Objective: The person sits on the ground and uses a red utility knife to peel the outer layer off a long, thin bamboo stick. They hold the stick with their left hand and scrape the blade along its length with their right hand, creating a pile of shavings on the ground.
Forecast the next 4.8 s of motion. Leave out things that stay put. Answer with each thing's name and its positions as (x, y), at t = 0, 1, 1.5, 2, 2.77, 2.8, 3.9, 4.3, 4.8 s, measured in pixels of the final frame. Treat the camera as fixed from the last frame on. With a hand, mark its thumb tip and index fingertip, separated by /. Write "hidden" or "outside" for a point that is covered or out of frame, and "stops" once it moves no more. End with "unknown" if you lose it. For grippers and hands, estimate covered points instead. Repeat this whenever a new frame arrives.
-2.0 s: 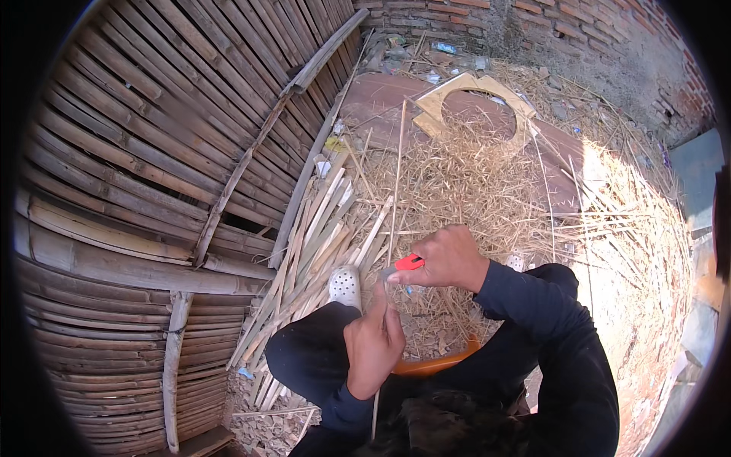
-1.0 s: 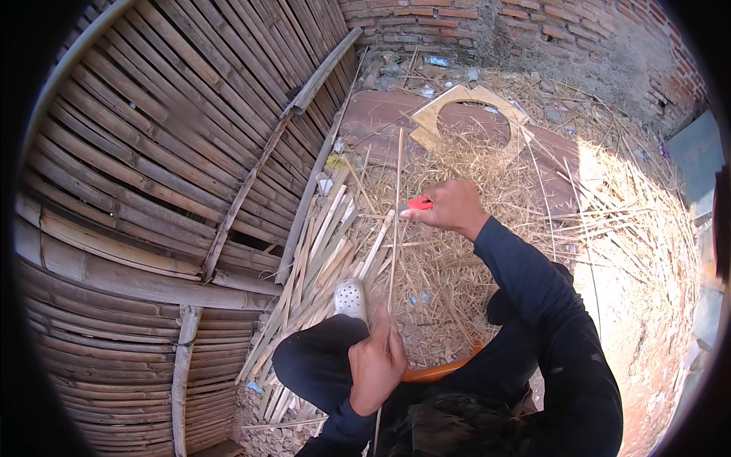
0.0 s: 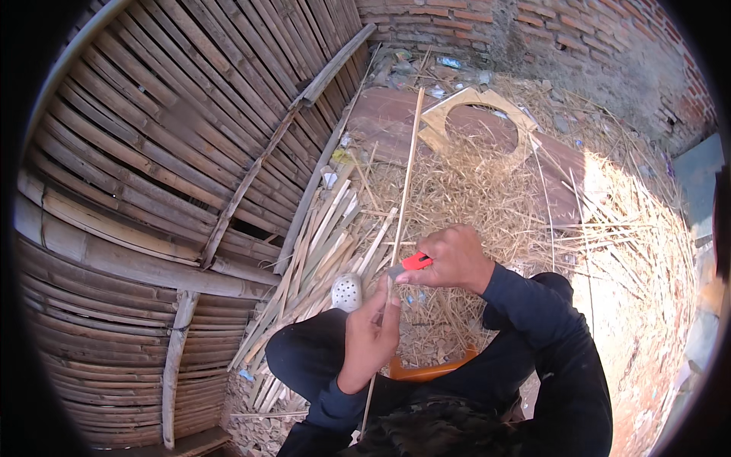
long thin bamboo stick: (395, 254) (404, 272) (419, 283) (391, 277) (386, 265) (386, 264) (431, 297) (390, 288) (397, 247)
red utility knife: (416, 262) (433, 200) (455, 155) (433, 214) (409, 261) (408, 260) (483, 144) (445, 204) (416, 252)
left hand: (397, 300)/(389, 275) (405, 317)/(398, 295) (411, 341)/(408, 317) (392, 328)/(389, 301) (389, 315)/(381, 289) (389, 315)/(381, 288) (417, 370)/(414, 343) (394, 322)/(399, 300) (405, 287)/(399, 260)
right hand: (399, 284)/(433, 262) (416, 217)/(450, 210) (436, 159)/(465, 167) (412, 223)/(445, 225) (394, 285)/(428, 263) (394, 281)/(427, 260) (463, 136)/(487, 159) (424, 210)/(449, 213) (400, 266)/(434, 252)

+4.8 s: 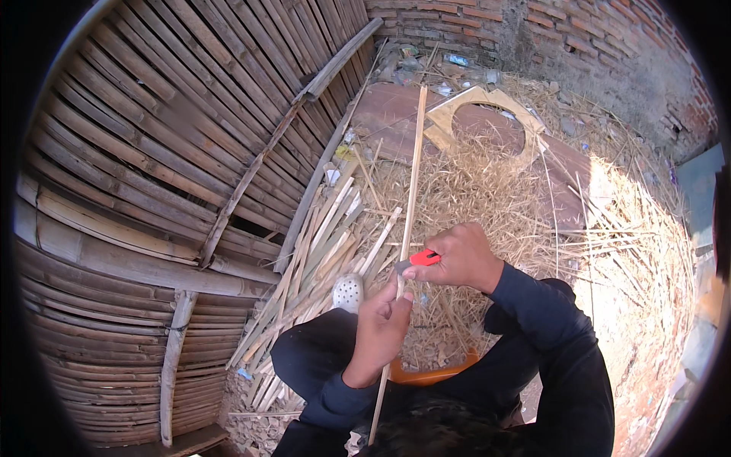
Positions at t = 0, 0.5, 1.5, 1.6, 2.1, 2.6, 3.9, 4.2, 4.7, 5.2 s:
long thin bamboo stick: (404, 254) (399, 255) (490, 312) (434, 289) (390, 265) (391, 260) (404, 271) (400, 259) (414, 271) (489, 312)
red utility knife: (424, 259) (422, 233) (541, 141) (541, 140) (412, 274) (414, 260) (431, 203) (416, 267) (443, 194) (536, 146)
left hand: (412, 296)/(405, 267) (405, 298)/(396, 269) (430, 373)/(438, 342) (416, 349)/(423, 324) (388, 314)/(392, 288) (392, 312)/(390, 286) (404, 324)/(404, 297) (400, 318)/(398, 292) (413, 327)/(412, 300) (449, 368)/(457, 340)
right hand: (407, 274)/(442, 260) (405, 251)/(437, 235) (526, 127)/(539, 157) (525, 130)/(537, 163) (396, 296)/(423, 277) (395, 280)/(424, 261) (412, 215)/(446, 214) (399, 278)/(435, 262) (426, 203)/(456, 203) (521, 130)/(534, 163)

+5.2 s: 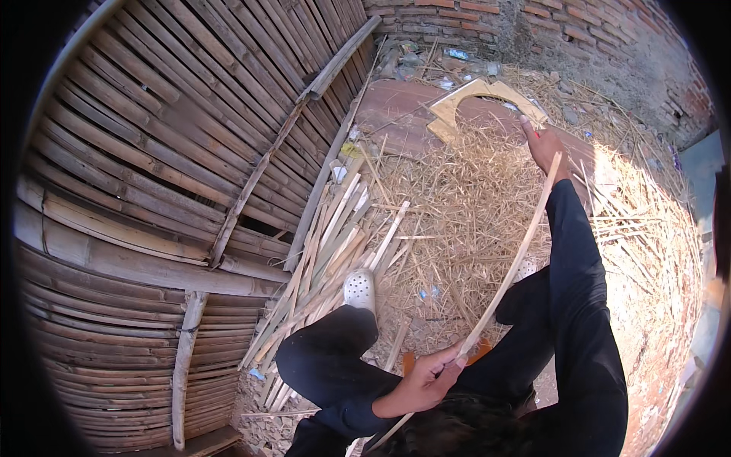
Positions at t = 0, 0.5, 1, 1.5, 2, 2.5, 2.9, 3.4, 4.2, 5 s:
long thin bamboo stick: (499, 297) (407, 260) (404, 252) (405, 254) (417, 264) (427, 273) (444, 269) (409, 256) (423, 269) (404, 260)
red utility knife: (537, 133) (431, 270) (428, 255) (423, 262) (438, 211) (457, 173) (543, 131) (434, 268) (452, 176) (432, 271)
left hand: (461, 355)/(468, 327) (405, 303)/(412, 283) (405, 299)/(409, 276) (403, 304)/(411, 283) (417, 308)/(423, 288) (427, 322)/(434, 298) (428, 324)/(447, 317) (402, 306)/(420, 295) (424, 321)/(433, 309) (406, 315)/(415, 300)
right hand: (522, 118)/(536, 150) (413, 291)/(437, 273) (412, 276)/(445, 253) (405, 278)/(440, 260) (418, 224)/(447, 216) (439, 181)/(467, 180) (530, 118)/(536, 154) (419, 289)/(449, 268) (433, 183)/(461, 186) (415, 289)/(445, 269)

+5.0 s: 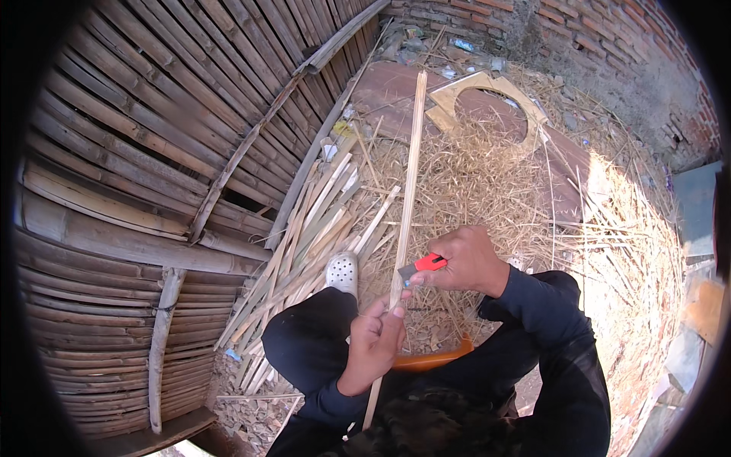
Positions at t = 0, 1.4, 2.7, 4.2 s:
long thin bamboo stick: (402, 249) (452, 278) (407, 250) (512, 298)
red utility knife: (429, 263) (512, 133) (436, 224) (536, 128)
left hand: (401, 308)/(410, 292) (436, 341)/(444, 328) (408, 302)/(415, 285) (452, 374)/(467, 362)
right hand: (411, 281)/(442, 262) (495, 128)/(516, 147) (416, 245)/(449, 230) (523, 112)/(533, 146)

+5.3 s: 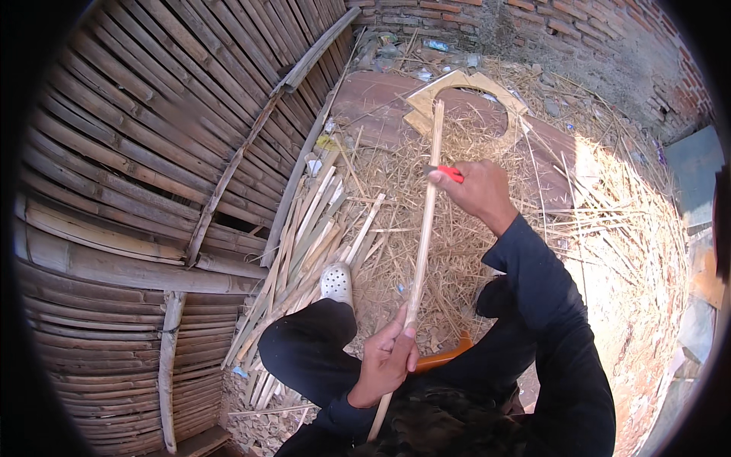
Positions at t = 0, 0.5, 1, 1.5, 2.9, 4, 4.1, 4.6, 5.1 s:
long thin bamboo stick: (420, 265) (386, 253) (407, 265) (385, 250) (425, 268) (371, 237) (370, 237) (368, 241) (380, 240)
red utility knife: (450, 174) (411, 268) (432, 202) (407, 268) (470, 115) (396, 235) (396, 234) (397, 218) (401, 244)
left hand: (413, 331)/(411, 300) (380, 310)/(385, 282) (401, 322)/(394, 292) (387, 308)/(378, 277) (410, 351)/(408, 321) (383, 257)/(391, 257) (383, 257)/(390, 259) (385, 267)/(389, 280) (382, 268)/(390, 282)
right hand: (429, 180)/(461, 189) (395, 294)/(426, 269) (408, 231)/(444, 220) (392, 293)/(427, 260) (453, 110)/(469, 122) (382, 255)/(417, 237) (382, 253)/(416, 236) (382, 219)/(417, 207) (381, 266)/(407, 245)

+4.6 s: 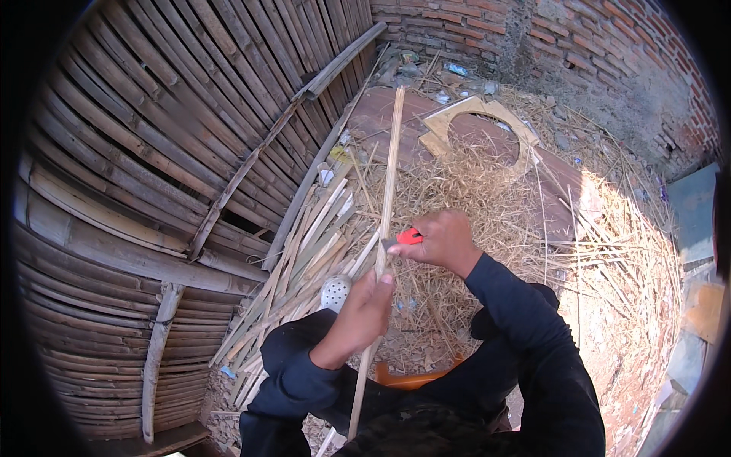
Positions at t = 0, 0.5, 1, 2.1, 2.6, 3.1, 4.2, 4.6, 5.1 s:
long thin bamboo stick: (382, 258) (394, 259) (402, 269) (409, 273) (417, 287) (385, 272) (403, 272) (448, 291) (379, 260)
red utility knife: (409, 238) (411, 264) (427, 216) (439, 195) (473, 161) (435, 239) (439, 203) (427, 237) (409, 285)
left hand: (397, 285)/(398, 298) (393, 286)/(399, 299) (399, 293)/(404, 309) (411, 315)/(408, 324) (418, 334)/(414, 348) (384, 305)/(394, 314) (419, 331)/(406, 324) (430, 355)/(422, 361) (374, 301)/(391, 311)
right hand: (395, 238)/(429, 229) (392, 284)/(417, 265) (402, 241)/(434, 232) (415, 211)/(446, 212) (464, 154)/(484, 171) (418, 246)/(448, 246) (418, 213)/(448, 213) (476, 150)/(491, 177) (393, 296)/(426, 279)

